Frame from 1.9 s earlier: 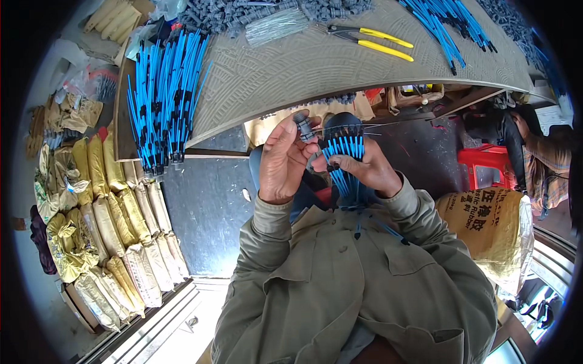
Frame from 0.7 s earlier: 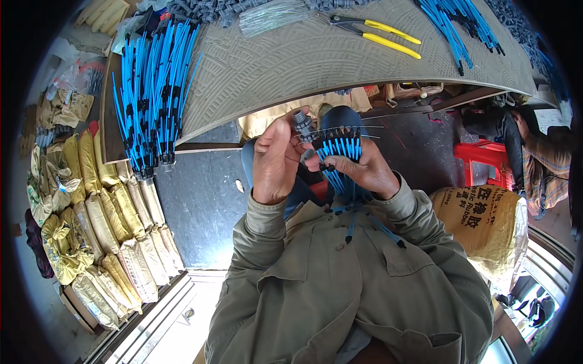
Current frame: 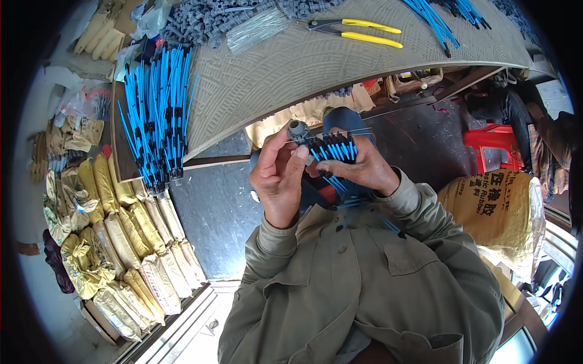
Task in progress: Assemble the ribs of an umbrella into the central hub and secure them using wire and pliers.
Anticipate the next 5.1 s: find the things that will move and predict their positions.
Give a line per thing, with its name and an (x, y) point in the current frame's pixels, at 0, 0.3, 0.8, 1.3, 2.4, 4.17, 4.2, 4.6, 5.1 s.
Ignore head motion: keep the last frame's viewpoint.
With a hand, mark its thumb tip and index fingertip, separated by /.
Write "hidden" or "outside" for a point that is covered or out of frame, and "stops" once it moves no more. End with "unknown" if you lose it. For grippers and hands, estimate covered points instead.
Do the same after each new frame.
bundle of blue umbrella ribs threaded on wire: (334, 157) (339, 158) (343, 163) (341, 164) (338, 179) (349, 191) (349, 192) (352, 193) (372, 195)
grey plastic umbrella hub: (299, 131) (304, 133) (307, 137) (305, 143) (302, 150) (312, 176) (311, 177) (318, 179) (336, 188)
left hand: (306, 153)/(287, 128) (307, 159)/(292, 134) (312, 161)/(294, 135) (316, 168)/(293, 138) (301, 167)/(288, 142) (306, 188)/(318, 160) (306, 189)/(319, 161) (317, 194)/(324, 165) (327, 198)/(342, 170)
right hand: (323, 167)/(316, 151) (326, 172)/(320, 159) (325, 174)/(322, 159) (328, 173)/(326, 170) (327, 172)/(320, 148) (336, 184)/(330, 172) (336, 184)/(331, 173) (345, 183)/(335, 175) (354, 192)/(337, 186)

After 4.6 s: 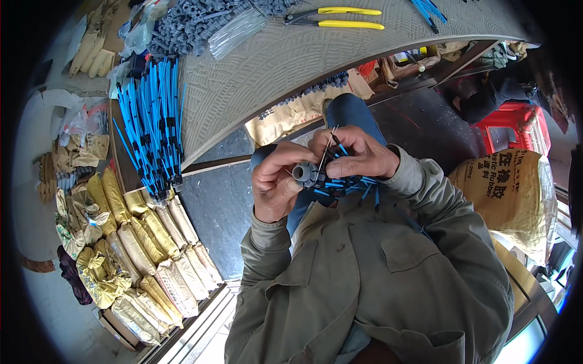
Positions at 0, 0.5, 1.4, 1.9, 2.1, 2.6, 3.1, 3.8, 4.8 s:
bundle of blue umbrella ribs threaded on wire: (342, 184) (361, 185) (440, 98) (321, 180) (316, 181) (305, 166) (308, 168) (313, 177) (305, 168)
grey plastic umbrella hub: (304, 173) (323, 180) (484, 23) (298, 140) (284, 135) (275, 141) (277, 144) (283, 152) (267, 157)
left hand: (303, 188)/(311, 158) (314, 192)/(325, 161) (370, 173)/(363, 133) (314, 166)/(293, 127) (295, 152)/(282, 125) (288, 155)/(272, 134) (286, 157)/(269, 136) (298, 167)/(282, 142) (278, 164)/(273, 148)
right hand: (332, 174)/(323, 167) (342, 183)/(325, 178) (484, 49)/(471, 37) (308, 160)/(319, 152) (300, 156)/(308, 145) (307, 157)/(309, 144) (308, 154)/(302, 134) (310, 169)/(305, 146) (320, 159)/(300, 149)

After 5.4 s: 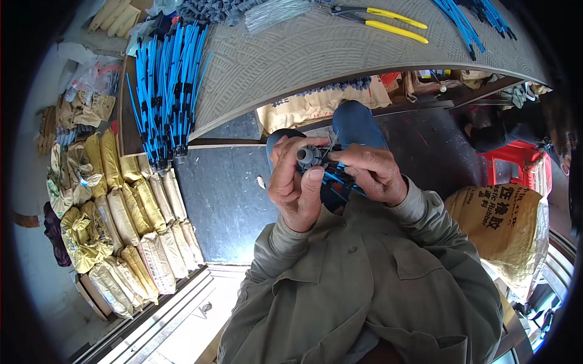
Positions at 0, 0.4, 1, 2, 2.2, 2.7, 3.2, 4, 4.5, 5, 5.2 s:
bundle of blue umbrella ribs threaded on wire: (335, 175) (338, 181) (345, 167) (346, 170) (337, 172) (343, 179) (363, 188) (364, 204) (264, 195) hidden hidden
grey plastic umbrella hub: (308, 157) (309, 162) (313, 163) (317, 161) (306, 160) (309, 167) (322, 174) (316, 239) (231, 232) (249, 191) (246, 191)
yellow-handled pliers: (374, 18) (374, 18) (374, 18) (374, 18) (374, 18) (374, 18) (374, 18) (374, 18) (374, 18) (349, 91) (297, 128)
left hand: (323, 165)/(317, 143) (331, 173)/(318, 145) (338, 165)/(324, 146) (338, 161)/(326, 145) (327, 168)/(320, 147) (337, 174)/(320, 152) (351, 161)/(336, 154) (347, 219)/(328, 219) (258, 203)/(238, 209) (268, 178)/(253, 176) (262, 181)/(246, 177)
right hand: (350, 168)/(332, 158) (353, 174)/(334, 158) (355, 169)/(347, 145) (356, 168)/(347, 151) (351, 171)/(346, 158) (349, 176)/(344, 166) (361, 177)/(364, 174) (334, 117)/(316, 129) (357, 41)/(359, 18) (342, 116)/(336, 105) (301, 105)/(269, 99)

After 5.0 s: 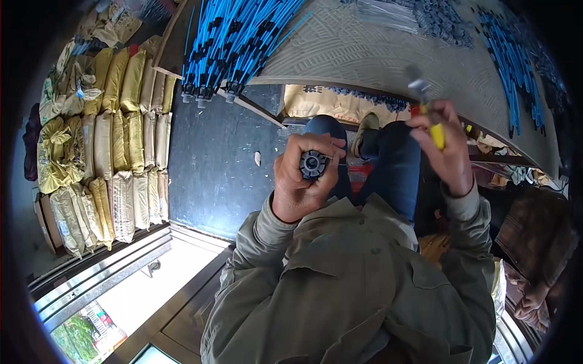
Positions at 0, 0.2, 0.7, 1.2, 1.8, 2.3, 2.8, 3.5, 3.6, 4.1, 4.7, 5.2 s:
grey plastic umbrella hub: (312, 164) (306, 162) (300, 153) (299, 144) (309, 132) (306, 133) (316, 158) (304, 153) (309, 166) (312, 155) (318, 153) (302, 151)
yellow-handled pliers: (430, 116) (389, 126) (380, 120) (377, 109) (379, 100) (378, 117) (390, 161) (378, 165) (384, 168) (381, 157) (388, 169) (361, 191)
left hand: (336, 158)/(329, 150) (326, 159)/(318, 148) (319, 150)/(306, 138) (318, 143)/(306, 132) (325, 135)/(316, 121) (323, 139)/(317, 108) (347, 195)/(349, 136) (336, 189)/(341, 135) (340, 209)/(339, 154) (342, 198)/(338, 145) (325, 205)/(347, 142) (303, 203)/(334, 125)
right hand: (416, 133)/(415, 122) (397, 108)/(388, 90) (377, 89)/(366, 82) (376, 86)/(366, 77) (376, 81)/(362, 67) (394, 116)/(386, 97) (420, 173)/(405, 176) (401, 186)/(381, 145) (402, 181)/(394, 141) (400, 179)/(383, 149) (414, 196)/(410, 200) (384, 200)/(385, 224)

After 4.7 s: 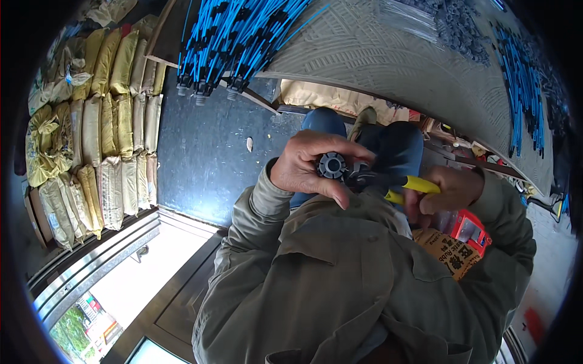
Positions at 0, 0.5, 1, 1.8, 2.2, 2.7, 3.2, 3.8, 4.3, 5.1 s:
bundle of blue umbrella ribs threaded on wire: hidden hidden (353, 177) (320, 178) (317, 177) (324, 187) (324, 177) (313, 173) hidden hidden
grey plastic umbrella hub: (332, 166) (316, 162) (377, 194) (300, 179) (298, 176) (307, 185) (300, 174) (295, 168) (307, 184) (309, 193)
yellow-handled pliers: (398, 187) (369, 204) (384, 146) (389, 161) (383, 164) (379, 156) (381, 156) (381, 168) (391, 185) (388, 206)
left hand: (337, 221)/(362, 156) (315, 218)/(351, 136) (385, 217)/(342, 143) (337, 180)/(323, 165) (338, 179)/(326, 164) (343, 187)/(335, 172) (338, 181)/(330, 163) (334, 180)/(320, 157) (343, 195)/(332, 169) (339, 228)/(344, 174)
right hand: (420, 219)/(413, 217) (391, 217)/(387, 236) (359, 168)/(356, 152) (396, 135)/(404, 134) (397, 146)/(397, 138) (348, 192)/(350, 175) (367, 176)/(367, 159) (385, 148)/(386, 143) (401, 198)/(405, 179) (407, 217)/(397, 184)

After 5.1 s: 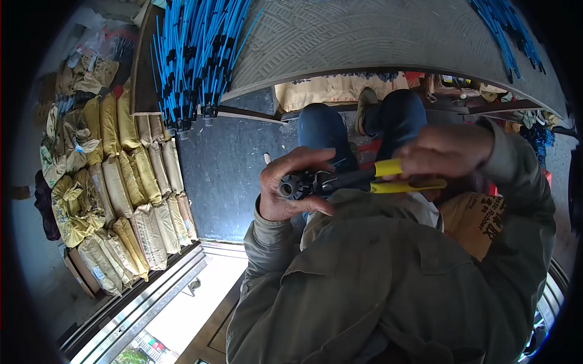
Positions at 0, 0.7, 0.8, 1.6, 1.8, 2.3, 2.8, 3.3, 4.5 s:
bundle of blue umbrella ribs threaded on wire: hidden hidden hidden (318, 183) (318, 182) (317, 180) (314, 172) (317, 171) (324, 179)
grey plastic umbrella hub: (291, 187) (301, 174) (297, 171) (287, 159) (282, 161) (267, 178) (266, 179) (268, 179) (296, 174)
yellow-handled pliers: (378, 177) (377, 162) (374, 158) (363, 137) (360, 137) (351, 157) (350, 155) (355, 157) (385, 144)
left hand: (332, 214)/(322, 159) (341, 205)/(332, 158) (341, 201)/(331, 157) (333, 175)/(312, 143) (328, 175)/(305, 141) (309, 205)/(294, 159) (302, 207)/(290, 157) (306, 215)/(295, 159) (314, 212)/(318, 147)
right hand: (403, 183)/(380, 152) (407, 175)/(385, 158) (405, 169)/(383, 154) (381, 148)/(386, 129) (380, 151)/(379, 129) (371, 172)/(366, 148) (368, 174)/(358, 152) (371, 171)/(366, 147) (409, 155)/(383, 135)

